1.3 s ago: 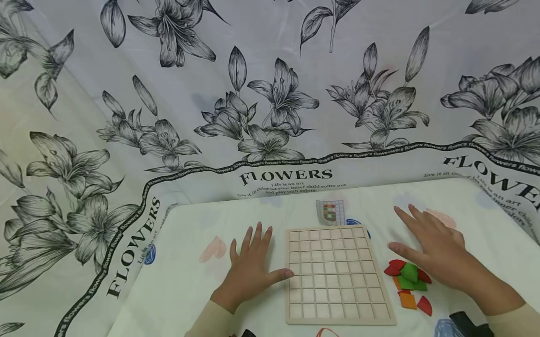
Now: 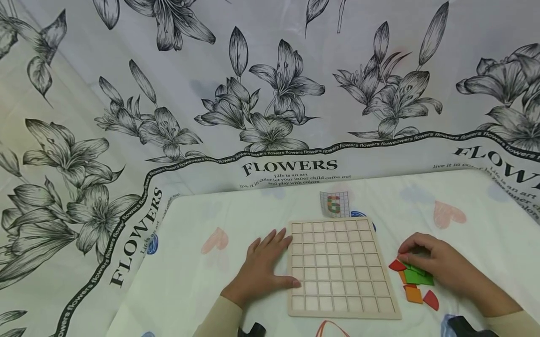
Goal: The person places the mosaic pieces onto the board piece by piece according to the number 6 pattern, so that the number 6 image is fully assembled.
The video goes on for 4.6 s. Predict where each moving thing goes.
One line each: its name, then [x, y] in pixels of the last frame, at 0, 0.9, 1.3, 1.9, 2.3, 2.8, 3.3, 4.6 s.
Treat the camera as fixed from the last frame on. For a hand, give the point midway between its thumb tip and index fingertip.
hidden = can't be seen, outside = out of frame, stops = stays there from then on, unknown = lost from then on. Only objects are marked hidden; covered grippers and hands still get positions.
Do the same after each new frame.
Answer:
red quarter-circle mosaic piece: [402, 259] [405, 250] [404, 249] [397, 245] [379, 244] [349, 235] [323, 223] [320, 236]
right hand: [396, 257] [399, 247] [400, 243] [392, 243] [375, 241] [346, 232] [321, 222] [317, 233]

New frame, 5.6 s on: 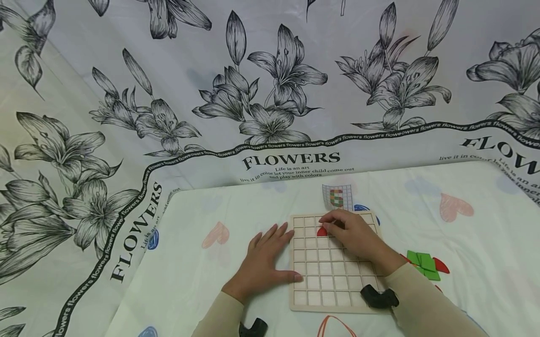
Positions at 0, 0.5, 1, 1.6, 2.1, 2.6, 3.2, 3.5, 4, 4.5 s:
right hand: [317, 225] [318, 217] [322, 210] [336, 195] [351, 199] [372, 213] [410, 222] [421, 226] [416, 242] [418, 255]

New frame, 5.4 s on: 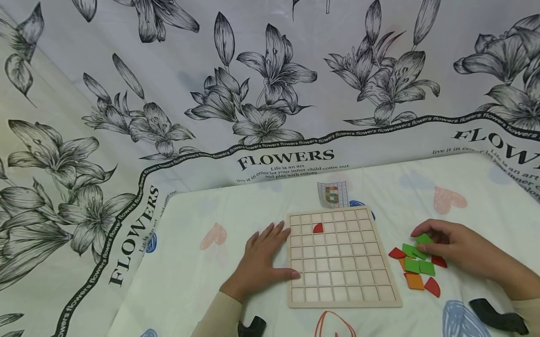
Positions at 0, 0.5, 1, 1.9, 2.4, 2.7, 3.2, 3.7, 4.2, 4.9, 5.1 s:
green square mosaic piece: [424, 240] [423, 233] [419, 231] [383, 221] [354, 207] [338, 202] [332, 219] [329, 225] stops
right hand: [410, 244] [412, 238] [411, 231] [375, 221] [346, 207] [330, 201] [323, 218] [325, 223] [324, 221] [323, 216] [323, 214]

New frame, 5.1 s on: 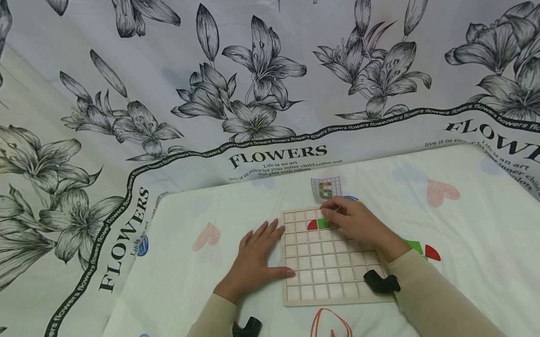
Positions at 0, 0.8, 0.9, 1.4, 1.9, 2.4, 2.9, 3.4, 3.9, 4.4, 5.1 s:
red quarter-circle mosaic piece: [389, 250] [389, 250] [389, 250] [389, 250] [389, 250] [389, 250] [389, 250] [389, 250] [389, 248] [391, 234] [389, 231]
right hand: [316, 212] [324, 193] [325, 190] [339, 183] [358, 190] [376, 205] [389, 215] [380, 234] [382, 248] [380, 238] [384, 230]

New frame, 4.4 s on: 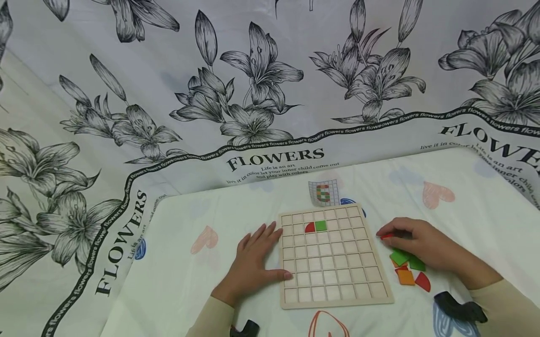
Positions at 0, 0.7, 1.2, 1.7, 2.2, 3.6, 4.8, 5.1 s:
red quarter-circle mosaic piece: [386, 236] [385, 232] [385, 229] [379, 228] [375, 225] [334, 214] [331, 225] [331, 225]
right hand: [377, 240] [380, 232] [377, 230] [374, 229] [370, 226] [327, 211] [324, 220] [324, 220]

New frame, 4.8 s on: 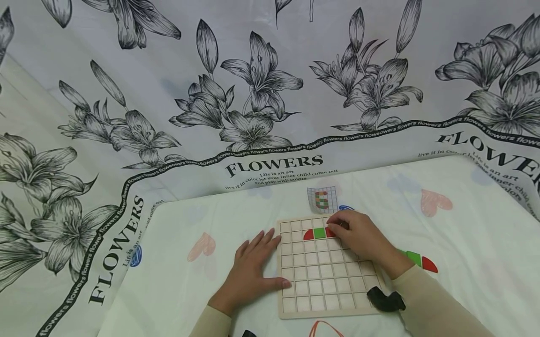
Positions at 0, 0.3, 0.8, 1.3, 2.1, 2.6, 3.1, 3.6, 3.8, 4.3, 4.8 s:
right hand: [323, 227] [323, 226] [323, 220] [324, 213] [321, 210] [334, 207] [358, 209] [379, 222] [384, 227] [386, 242] [387, 264]

